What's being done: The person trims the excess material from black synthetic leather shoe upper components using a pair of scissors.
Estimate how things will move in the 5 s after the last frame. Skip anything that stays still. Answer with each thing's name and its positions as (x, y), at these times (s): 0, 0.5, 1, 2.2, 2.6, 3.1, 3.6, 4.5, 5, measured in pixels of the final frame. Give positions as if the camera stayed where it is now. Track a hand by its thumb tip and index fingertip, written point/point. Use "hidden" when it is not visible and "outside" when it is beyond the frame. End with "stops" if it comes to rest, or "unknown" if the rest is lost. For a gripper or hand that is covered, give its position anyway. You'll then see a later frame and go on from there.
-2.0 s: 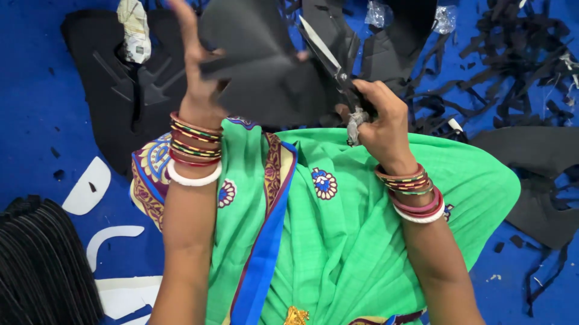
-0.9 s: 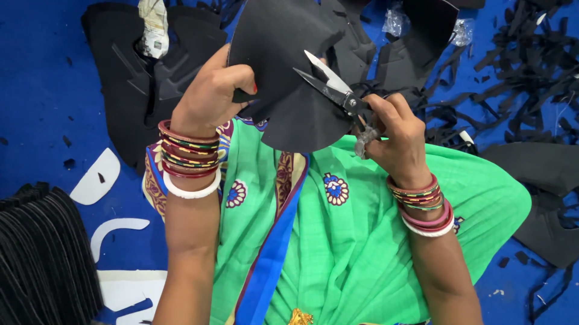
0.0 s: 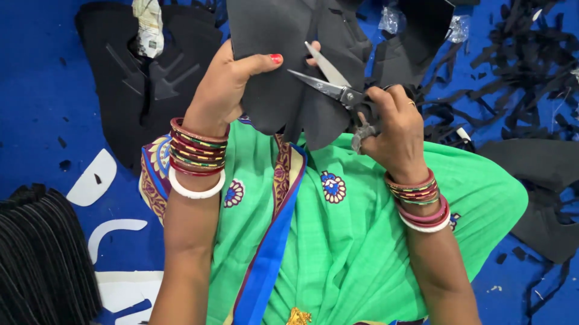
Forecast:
scissors with cloth-wrapped handle: (348, 97) (349, 94) (389, 67) (366, 94) (351, 90) (351, 85) (349, 78) (384, 70) (385, 68)
black synthetic leather shoe upper: (299, 68) (300, 66) (304, 55) (278, 42) (284, 49) (272, 30) (288, 50) (297, 62) (204, 85)
left hand: (275, 63)/(291, 34) (283, 64)/(303, 38) (283, 45)/(318, 32) (292, 58)/(323, 24) (287, 62)/(326, 34) (287, 57)/(310, 24) (295, 69)/(313, 48) (290, 73)/(321, 35) (88, 10)/outside
right hand: (363, 116)/(371, 91) (364, 109)/(369, 95) (373, 104)/(388, 85) (366, 120)/(382, 93) (362, 118)/(370, 92) (360, 117)/(364, 95) (359, 118)/(375, 83) (359, 107)/(375, 92) (364, 107)/(380, 91)

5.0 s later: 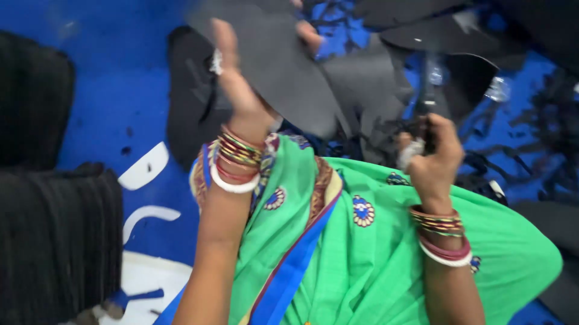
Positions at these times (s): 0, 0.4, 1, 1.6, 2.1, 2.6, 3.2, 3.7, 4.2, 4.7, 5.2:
scissors with cloth-wrapped handle: (427, 104) (443, 98) (471, 96) (493, 113) (564, 67) outside outside (392, 119) (387, 119) (372, 126) (366, 144)
black synthetic leather shoe upper: (294, 77) (195, 32) (202, 102) stops
black synthetic leather shoe upper: (448, 90) (448, 90) (448, 90) (452, 107) (402, 89) (415, 128) (486, 77) (319, 12) (330, 32) (325, 41) (341, 70)
left hand: (215, 26)/(287, 20) (202, 63)/(174, 30) (307, 101)/(317, 91) (430, 86)/(443, 70) (331, 171)/(337, 128) (122, 84)/(100, 63) (364, 32)/(404, 19) (264, 35)/(316, 13) (273, 60)/(316, 27) (264, 41)/(308, 14) (285, 48)/(334, 76)
right hand: (403, 136)/(420, 123) (418, 126)/(438, 116) (438, 127)/(459, 117) (464, 129)/(504, 119) (491, 115)/(532, 106) (531, 97)/outside (535, 75)/outside (399, 126)/(421, 108) (395, 130)/(410, 113) (387, 136)/(391, 119) (389, 142)/(389, 129)

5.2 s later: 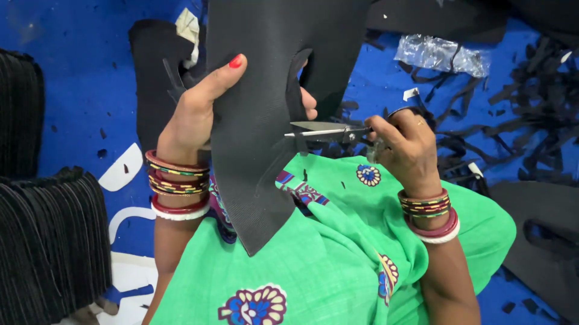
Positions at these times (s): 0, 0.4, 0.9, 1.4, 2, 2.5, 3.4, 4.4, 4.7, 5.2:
scissors with cloth-wrapped handle: (350, 135) (378, 119) (354, 107) (361, 103) (378, 117) (370, 124) (377, 90) (362, 129) (349, 138) (345, 125)
black synthetic leather shoe upper: (271, 86) (263, 72) (262, 64) (257, 65) (277, 76) (295, 82) (338, 126) (271, 85) (284, 93) (282, 80)
left hand: (237, 55)/(297, 75) (244, 79)/(293, 55) (252, 90)/(282, 37) (237, 113)/(272, 67) (235, 87)/(288, 58) (267, 130)/(295, 116) (315, 173)/(348, 122) (229, 128)/(265, 86) (247, 136)/(237, 137) (271, 143)/(285, 115)
right hand: (374, 131)/(371, 118) (373, 126)/(379, 114) (369, 124)/(379, 104) (366, 124)/(376, 102) (391, 118)/(401, 105) (389, 128)/(392, 109) (360, 120)/(372, 99) (359, 150)/(374, 123) (361, 149)/(368, 128) (366, 138)/(369, 124)

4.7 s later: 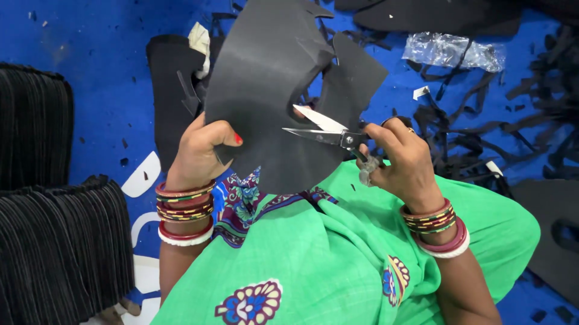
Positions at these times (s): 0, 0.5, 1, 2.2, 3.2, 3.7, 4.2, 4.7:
scissors with cloth-wrapped handle: (348, 140) (345, 127) (346, 124) (364, 123) (344, 120) (400, 119) (352, 120) (358, 119)
black synthetic leather shoe upper: (280, 99) (276, 87) (258, 98) (246, 92) (249, 97) (247, 101) (257, 108) (269, 113)
left hand: (248, 142)/(237, 144) (270, 148)/(282, 121) (257, 120)/(274, 84) (277, 114)/(286, 77) (280, 128)/(289, 77) (257, 118)/(270, 68) (278, 138)/(306, 128) (246, 109)/(299, 79)
right hand: (362, 150)/(367, 129) (367, 139)/(368, 125) (372, 147)/(370, 115) (368, 148)/(383, 117) (372, 141)/(368, 122) (381, 148)/(398, 117) (370, 130)/(378, 114) (365, 135)/(376, 116)

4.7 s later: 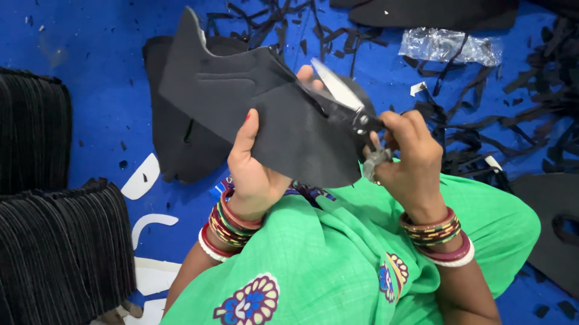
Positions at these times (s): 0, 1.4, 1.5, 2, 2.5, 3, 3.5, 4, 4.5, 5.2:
scissors with cloth-wrapped handle: (363, 120) (362, 126) (373, 125) (367, 133) (399, 116) (466, 76) (468, 82) (457, 75) (454, 99) outside
black synthetic leather shoe upper: (276, 113) (267, 120) (277, 121) (287, 104) (293, 124) (332, 137) (196, 106) (207, 95) (209, 94) (203, 112)
left hand: (253, 108)/(306, 79) (277, 142)/(315, 117) (270, 132)/(311, 89) (262, 116)/(320, 99) (244, 108)/(288, 86) (309, 152)/(312, 93) (217, 148)/(185, 101) (247, 149)/(200, 93) (244, 123)/(205, 57) (257, 114)/(207, 62)
right hand: (370, 136)/(381, 118) (375, 139)/(379, 124) (372, 142)/(381, 125) (382, 138)/(389, 125) (374, 140)/(392, 127) (403, 120)/(423, 110) (418, 114)/(440, 102) (415, 116)/(433, 102) (421, 128)/(439, 112) outside

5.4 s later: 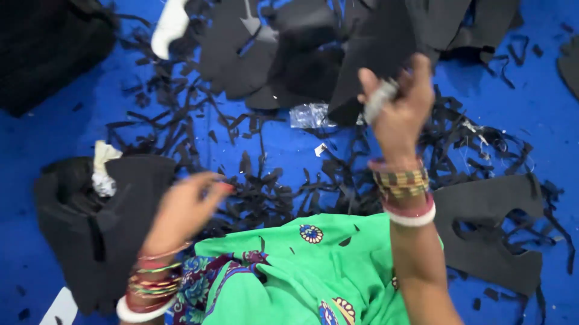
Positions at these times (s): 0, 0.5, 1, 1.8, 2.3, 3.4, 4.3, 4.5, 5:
scissors with cloth-wrapped handle: (403, 77) (349, 188) (400, 125) (299, 139) (243, 210) (245, 211) (257, 209) (255, 210) (262, 215)
black synthetic leather shoe upper: (375, 54) (298, 102) (137, 138) (230, 197) (75, 224) (81, 227) (64, 233) (73, 234) (142, 221)
left hand: (226, 192)/(219, 180) (220, 139)/(239, 114) (96, 169)/outside (193, 248)/(241, 211) (46, 274)/(101, 193) (83, 281)/(129, 206) (109, 307)/(145, 222) (98, 301)/(145, 222) (126, 277)/(180, 240)
right hand: (365, 75)/(398, 54) (337, 186)/(339, 171) (343, 151)/(365, 141) (281, 164)/(301, 147) (260, 215)/(254, 198) (275, 218)/(255, 202) (278, 206)/(267, 196) stops

